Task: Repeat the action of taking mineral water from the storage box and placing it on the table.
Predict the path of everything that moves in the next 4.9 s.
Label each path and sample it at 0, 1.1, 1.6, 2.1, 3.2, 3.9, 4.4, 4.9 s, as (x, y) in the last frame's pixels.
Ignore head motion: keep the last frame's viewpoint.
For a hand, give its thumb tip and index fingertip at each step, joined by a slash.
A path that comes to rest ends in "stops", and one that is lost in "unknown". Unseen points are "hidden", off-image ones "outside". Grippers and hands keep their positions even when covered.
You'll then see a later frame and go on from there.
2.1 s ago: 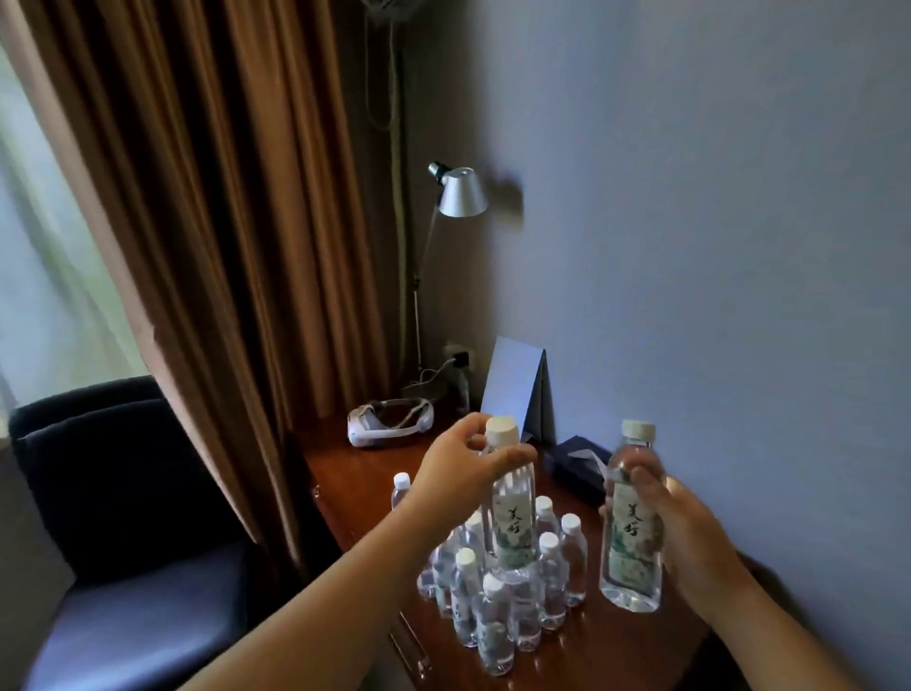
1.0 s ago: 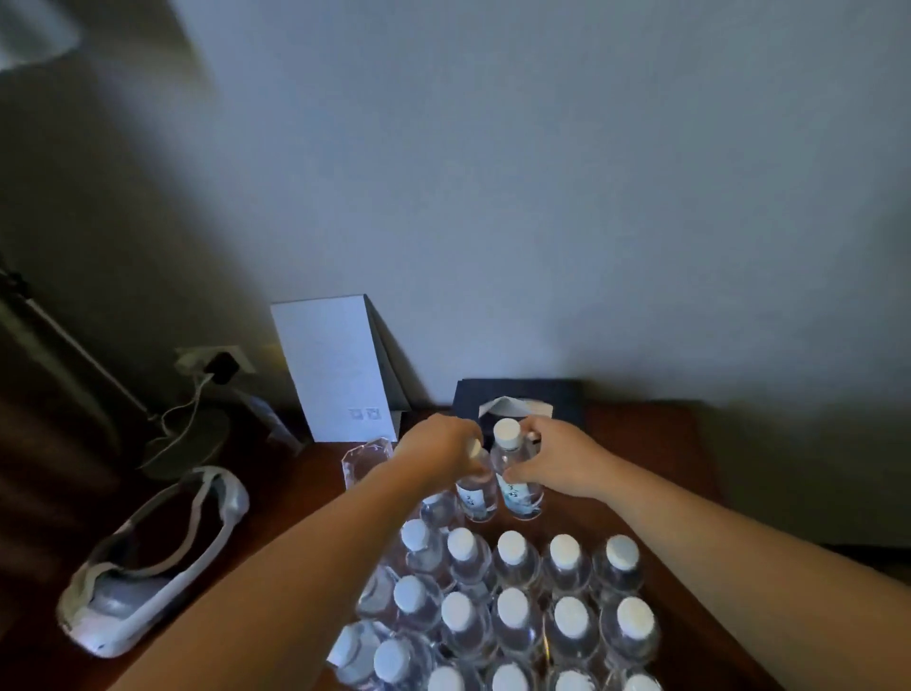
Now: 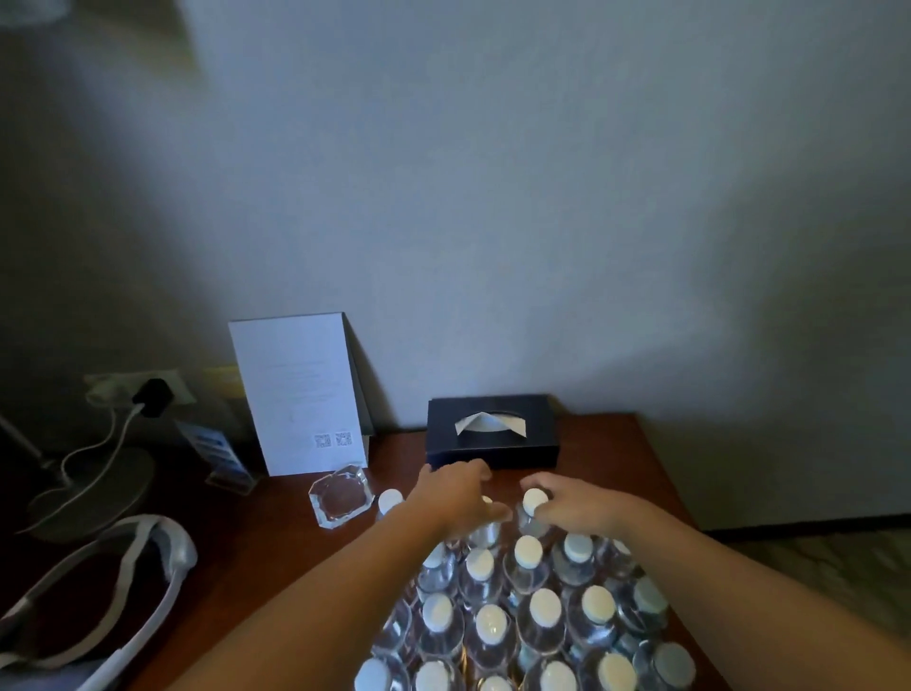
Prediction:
clear water bottle with white cap and green label: (534, 516) (504, 539) hidden hidden hidden hidden hidden hidden
left hand: (508, 504)/(488, 471) (562, 474)/(559, 457) outside outside outside outside outside outside
right hand: (531, 519)/(520, 484) (613, 464)/(603, 471) outside unknown

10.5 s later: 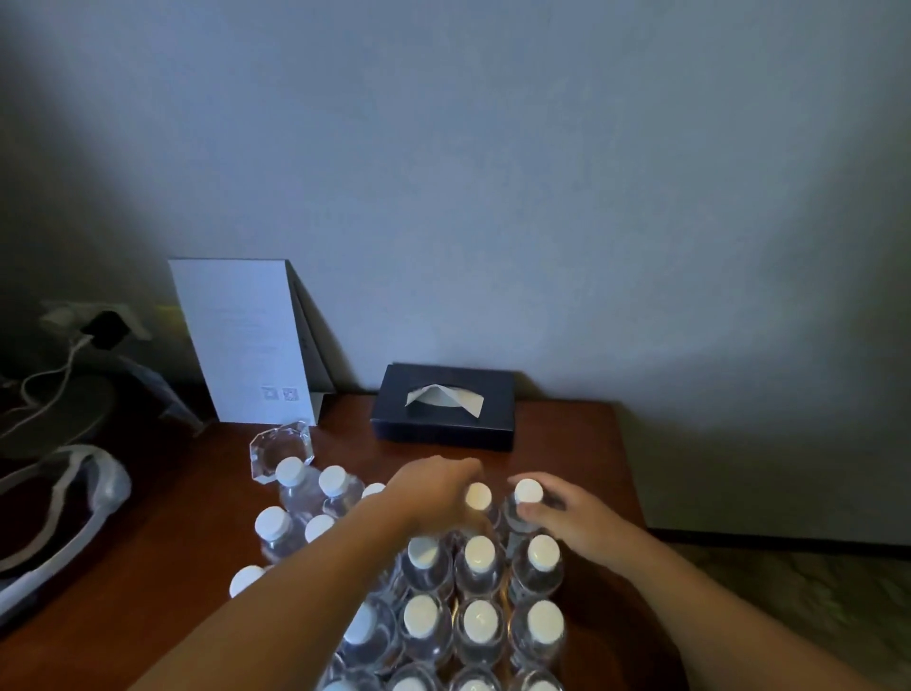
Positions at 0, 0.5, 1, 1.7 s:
left hand: (488, 527)/(475, 490) (310, 397)/(325, 409) (229, 510)/(281, 508) (184, 570)/(242, 554)
right hand: (514, 504)/(505, 483) (572, 480)/(551, 478) (552, 507)/(517, 521) (587, 554)/(557, 550)

